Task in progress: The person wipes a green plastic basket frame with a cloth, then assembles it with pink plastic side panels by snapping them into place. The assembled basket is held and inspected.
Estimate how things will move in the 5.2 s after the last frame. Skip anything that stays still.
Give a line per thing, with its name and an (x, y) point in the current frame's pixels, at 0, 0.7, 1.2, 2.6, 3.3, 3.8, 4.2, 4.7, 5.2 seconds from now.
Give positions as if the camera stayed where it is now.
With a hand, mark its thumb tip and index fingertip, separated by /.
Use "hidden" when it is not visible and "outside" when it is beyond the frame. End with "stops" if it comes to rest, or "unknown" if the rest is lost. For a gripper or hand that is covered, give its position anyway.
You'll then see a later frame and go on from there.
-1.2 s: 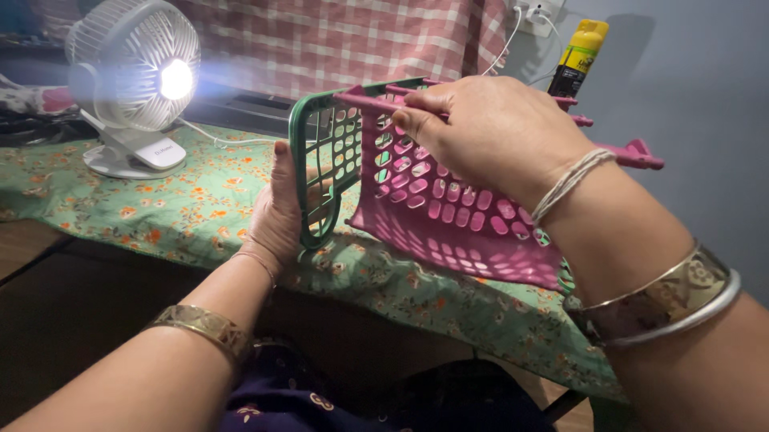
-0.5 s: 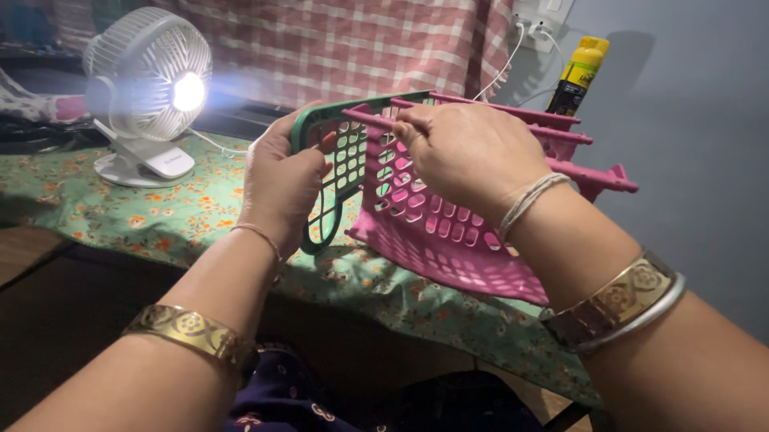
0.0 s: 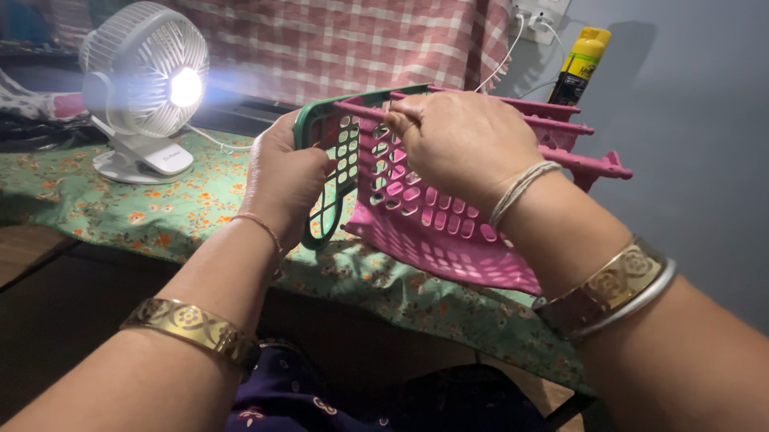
green plastic basket frame: (336, 162) (336, 166) (337, 166) (362, 166) (358, 169) (352, 170) (343, 160) (345, 165) (347, 166)
pink perforated plastic panel: (451, 210) (447, 215) (448, 212) (467, 218) (465, 223) (470, 213) (452, 204) (452, 210) (452, 203)
pink perforated plastic panel: (550, 130) (547, 131) (549, 130) (552, 131) (550, 128) (442, 112) (434, 106) (531, 123) (529, 119)
pink perforated plastic panel: (531, 108) (529, 110) (531, 111) (523, 108) (521, 107) (473, 99) (503, 103) (519, 106) (512, 97)
left hand: (329, 158)/(343, 116) (332, 164)/(343, 120) (334, 160)/(346, 121) (357, 161)/(371, 130) (354, 167)/(372, 124) (359, 210)/(360, 174) (354, 163)/(358, 104) (347, 152)/(366, 124) (351, 155)/(368, 105)
right hand: (389, 118)/(393, 118) (378, 121)/(388, 122) (374, 144)/(397, 130) (392, 136)/(416, 134) (385, 130)/(410, 137) (452, 178)/(474, 156) (483, 141)/(445, 123) (371, 132)/(382, 124) (389, 115)/(378, 117)

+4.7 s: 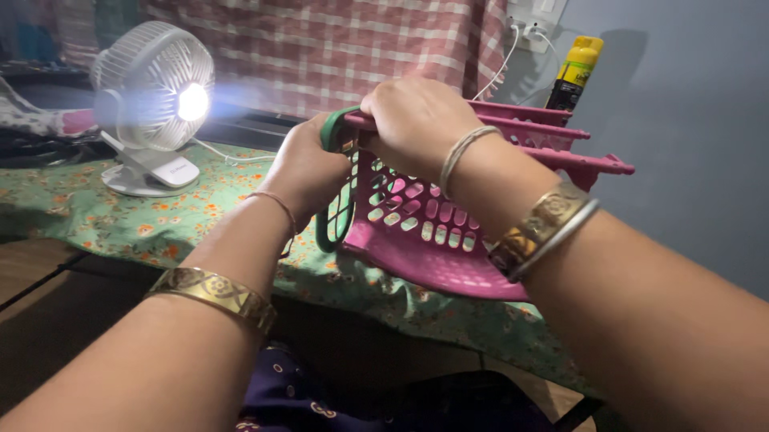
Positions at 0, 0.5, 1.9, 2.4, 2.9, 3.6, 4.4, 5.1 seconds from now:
green plastic basket frame: (341, 174) (343, 175) (347, 178) (338, 174) (352, 159) stops
pink perforated plastic panel: (447, 216) (448, 210) (452, 211) (475, 195) (483, 181) (478, 179) (480, 168) (477, 174)
pink perforated plastic panel: (523, 130) (521, 125) (521, 126) (484, 121) (496, 105) (499, 108) (497, 96) (498, 101)
pink perforated plastic panel: (511, 113) (503, 105) (504, 107) (487, 106) (502, 99) (511, 102) stops
left hand: (343, 161)/(362, 133) (347, 164)/(363, 115) (351, 167)/(357, 131) (344, 241)/(348, 207) (354, 216)/(362, 191) (357, 218)/(375, 187) (361, 177)/(373, 183) (344, 161)/(359, 165)
right hand: (366, 141)/(377, 133) (383, 124)/(372, 126) (383, 144)/(388, 138) (380, 228)/(369, 218) (418, 265)/(409, 247) (423, 256)/(427, 241) (432, 249)/(442, 226) (427, 260)/(424, 242)

